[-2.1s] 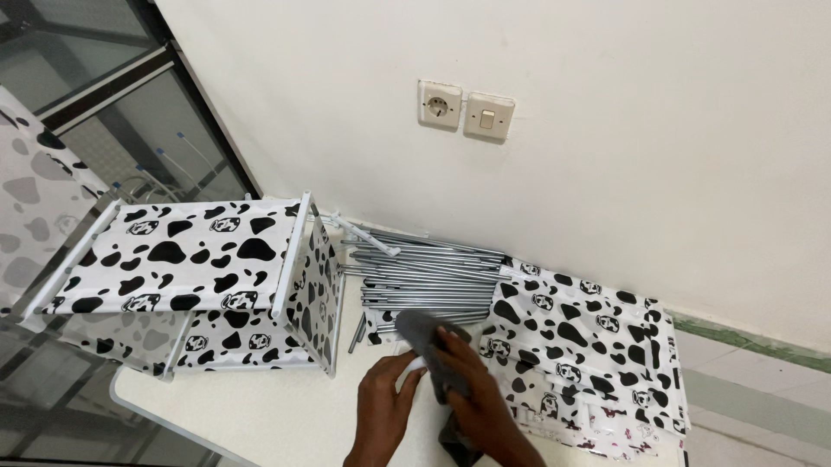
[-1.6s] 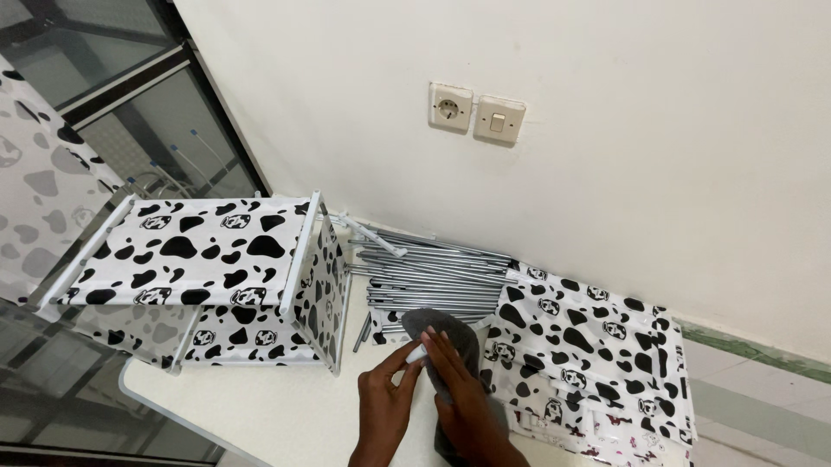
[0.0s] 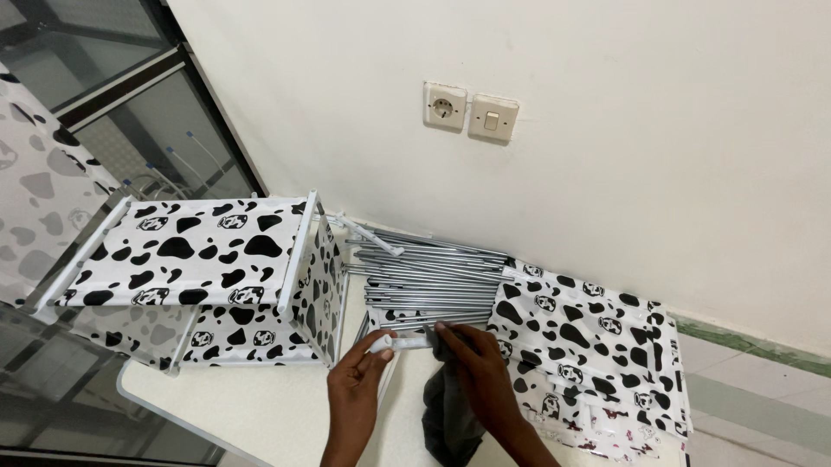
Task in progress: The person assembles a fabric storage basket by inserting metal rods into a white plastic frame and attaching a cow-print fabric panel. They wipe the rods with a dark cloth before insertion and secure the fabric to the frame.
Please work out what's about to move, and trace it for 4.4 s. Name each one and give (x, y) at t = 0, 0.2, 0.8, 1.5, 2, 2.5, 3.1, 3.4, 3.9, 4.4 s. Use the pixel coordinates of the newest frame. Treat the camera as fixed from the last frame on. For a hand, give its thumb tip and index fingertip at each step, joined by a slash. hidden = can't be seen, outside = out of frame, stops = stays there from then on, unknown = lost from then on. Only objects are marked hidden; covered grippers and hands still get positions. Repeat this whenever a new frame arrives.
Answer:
dark gray cloth: (451, 402) (458, 392) (457, 392) (459, 393) (435, 399) (424, 380) (428, 381) (422, 385) (433, 385) (445, 377)
white plastic connector bar: (418, 341) (416, 336) (418, 335) (419, 332) (437, 316) (451, 314) (455, 312) (432, 319) (408, 323) (408, 328)
left hand: (386, 353)/(382, 333) (369, 347)/(363, 327) (365, 340)/(368, 330) (372, 347)/(378, 335) (407, 338)/(404, 316) (388, 335)/(404, 329) (383, 325)/(402, 315) (388, 322)/(404, 311) (344, 329)/(367, 317) (322, 336)/(346, 325)
right hand: (460, 362)/(444, 325) (489, 349)/(480, 317) (484, 333)/(485, 323) (493, 332)/(491, 308) (430, 347)/(420, 311) (417, 364)/(401, 321) (443, 337)/(427, 302) (433, 349)/(422, 313) (452, 344)/(432, 314) (483, 317)/(479, 300)

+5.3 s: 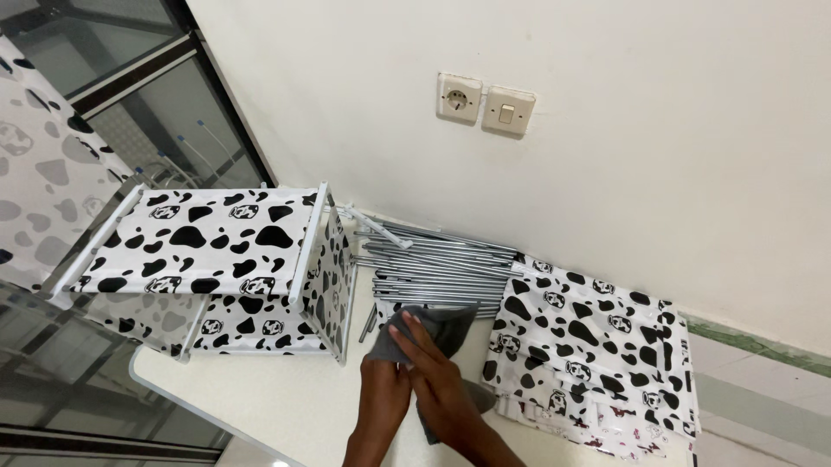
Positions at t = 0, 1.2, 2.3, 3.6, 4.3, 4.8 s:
dark gray cloth: (441, 344) (434, 370) (457, 377) (420, 390) (434, 387) (438, 381)
white plastic connector bar: hidden (400, 339) (389, 327) (402, 336) (393, 343) (386, 339)
left hand: (403, 353)/(407, 336) (394, 347)/(399, 328) (355, 344)/(341, 329) (406, 343)/(394, 316) (351, 329)/(340, 304) (342, 328)/(322, 297)
right hand: (425, 361)/(409, 320) (443, 361)/(432, 324) (505, 317)/(495, 326) (425, 371)/(419, 330) (460, 356)/(447, 348) (472, 342)/(458, 336)

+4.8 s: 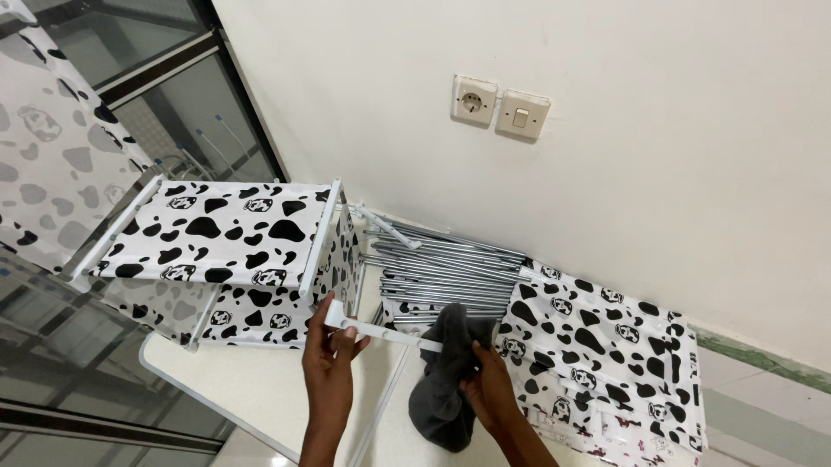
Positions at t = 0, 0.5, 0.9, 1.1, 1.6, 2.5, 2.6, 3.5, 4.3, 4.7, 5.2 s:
dark gray cloth: (444, 380) (446, 379) (429, 401) (430, 399) (433, 398) (483, 412) (489, 410) (504, 431) (502, 430) (502, 426) (497, 426)
white plastic connector bar: (393, 336) (399, 334) (413, 341) (412, 340) (407, 351) (412, 322) (425, 333) (421, 362) stops
gray metal rod: hidden hidden hidden hidden hidden hidden hidden hidden hidden (447, 301) (444, 331)
gray metal rod: hidden hidden hidden hidden hidden hidden hidden (461, 320) (448, 327) (436, 332) (436, 332)
gray metal rod: hidden hidden hidden hidden hidden hidden hidden (458, 329) (441, 339) (425, 345) (425, 345)
left hand: (351, 323)/(332, 292) (376, 342)/(374, 325) (411, 349)/(409, 332) (411, 348)/(408, 332) (407, 357)/(406, 338) (411, 322)/(416, 302) (426, 329)/(431, 310) (411, 326)/(416, 321) (402, 332)/(406, 325) (401, 308)/(405, 309) (397, 349)/(394, 342)
right hand: (479, 342)/(465, 336) (465, 337)/(454, 331) (437, 365)/(428, 337) (438, 372)/(430, 342) (453, 390)/(451, 365) (559, 424)/(552, 418) (566, 425)/(559, 420) outside/(597, 465) (582, 454)/(588, 446) (579, 459)/(587, 448) (569, 459)/(580, 444)

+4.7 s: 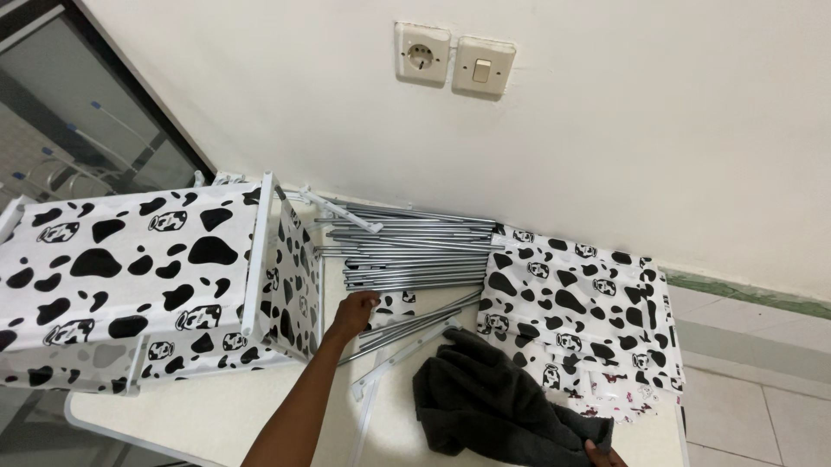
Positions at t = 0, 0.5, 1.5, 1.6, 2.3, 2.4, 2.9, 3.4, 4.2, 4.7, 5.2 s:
dark gray cloth: (493, 405) (489, 405) (478, 393) (474, 394) (362, 418) (377, 411) (396, 411) (472, 373) (357, 454) (365, 458) (360, 445)
gray metal rod: (422, 285) (423, 319) (413, 299) (402, 290) (425, 341) (407, 359) (372, 375) (322, 333) (400, 364) (442, 368) (441, 358)
left hand: (374, 300)/(378, 300) (376, 346)/(372, 339) (349, 338)/(351, 336) (345, 347)/(347, 343) (336, 421)/(333, 409) (316, 421)/(319, 417) (275, 429)/(272, 439) (283, 444)/(252, 450) (306, 427)/(302, 437) (331, 418)/(335, 410) (332, 404)/(337, 396)
right hand: (573, 427)/(578, 412) (563, 428)/(571, 410) (534, 403)/(538, 387) (520, 391)/(520, 378) (376, 424)/(343, 378) (394, 386)/(376, 347) (427, 370)/(410, 330) (537, 314)/(510, 324) (364, 383)/(357, 355) (352, 423)/(338, 398) (338, 397)/(332, 357)

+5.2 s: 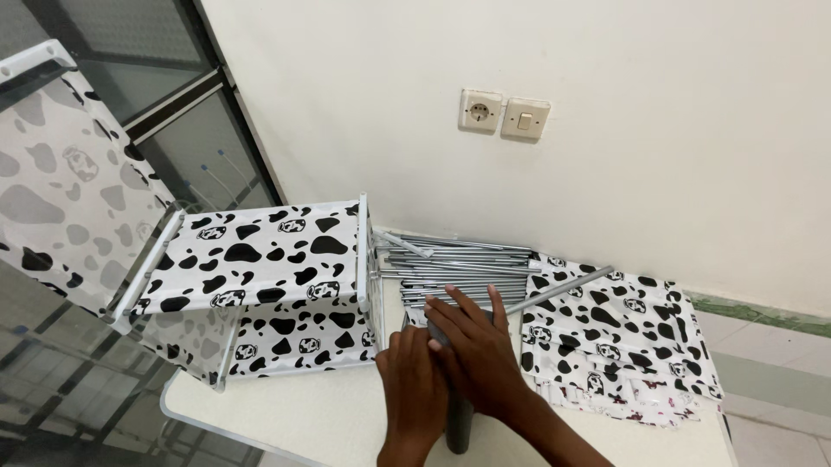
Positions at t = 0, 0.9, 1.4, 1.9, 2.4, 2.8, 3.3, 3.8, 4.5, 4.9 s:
dark gray cloth: (457, 376) (529, 354) (478, 334) (463, 362) (465, 372) (499, 351) (484, 370) (547, 346) (522, 371) (537, 322)
gray metal rod: (517, 309) (435, 307) (505, 298) (511, 314) (515, 305) (516, 301) (511, 312) (495, 331) (467, 306) (467, 322)
left hand: (434, 344)/(436, 341) (364, 353)/(367, 350) (441, 335)/(439, 339) (426, 339)/(425, 337) (438, 343)/(433, 342) (420, 340)/(425, 339) (442, 342)/(439, 334) (431, 355)/(428, 342) (416, 369)/(416, 367) (414, 369)/(412, 372)
right hand: (439, 338)/(432, 311) (574, 270)/(572, 274) (452, 326)/(445, 309) (450, 353)/(448, 313) (471, 354)/(454, 319) (480, 332)/(451, 304) (494, 324)/(475, 296) (505, 337)/(482, 321) (546, 354)/(575, 350) (578, 309)/(569, 308)

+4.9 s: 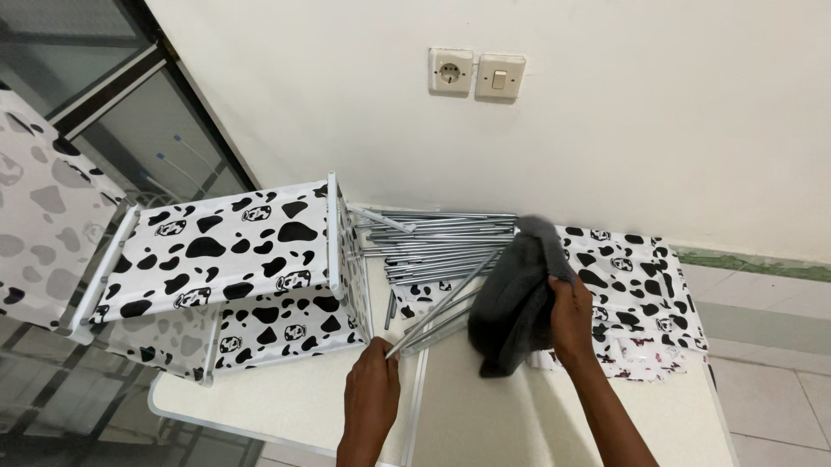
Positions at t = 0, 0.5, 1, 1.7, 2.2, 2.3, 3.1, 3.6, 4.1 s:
dark gray cloth: (517, 296) (465, 345) (479, 335) (507, 346) (450, 392) (446, 387) (458, 371) (485, 355) (485, 355)
gray metal rod: (444, 302) (462, 312) (476, 310) (442, 322) (506, 332) (496, 325) (454, 326) (423, 276) (342, 197)
left hand: (391, 355)/(389, 358) (406, 342)/(407, 335) (413, 339)/(403, 318) (378, 358)/(365, 328) (411, 365)/(411, 338) (407, 359)/(405, 349) (394, 360)/(383, 352) (354, 356)/(358, 332) (340, 296)/(321, 296)
right hand: (558, 281)/(549, 279) (477, 325)/(462, 294) (469, 325)/(457, 304) (504, 315)/(497, 285) (449, 366)/(448, 329) (457, 362)/(453, 326) (468, 344)/(449, 316) (395, 349)/(394, 315) (315, 259)/(324, 263)

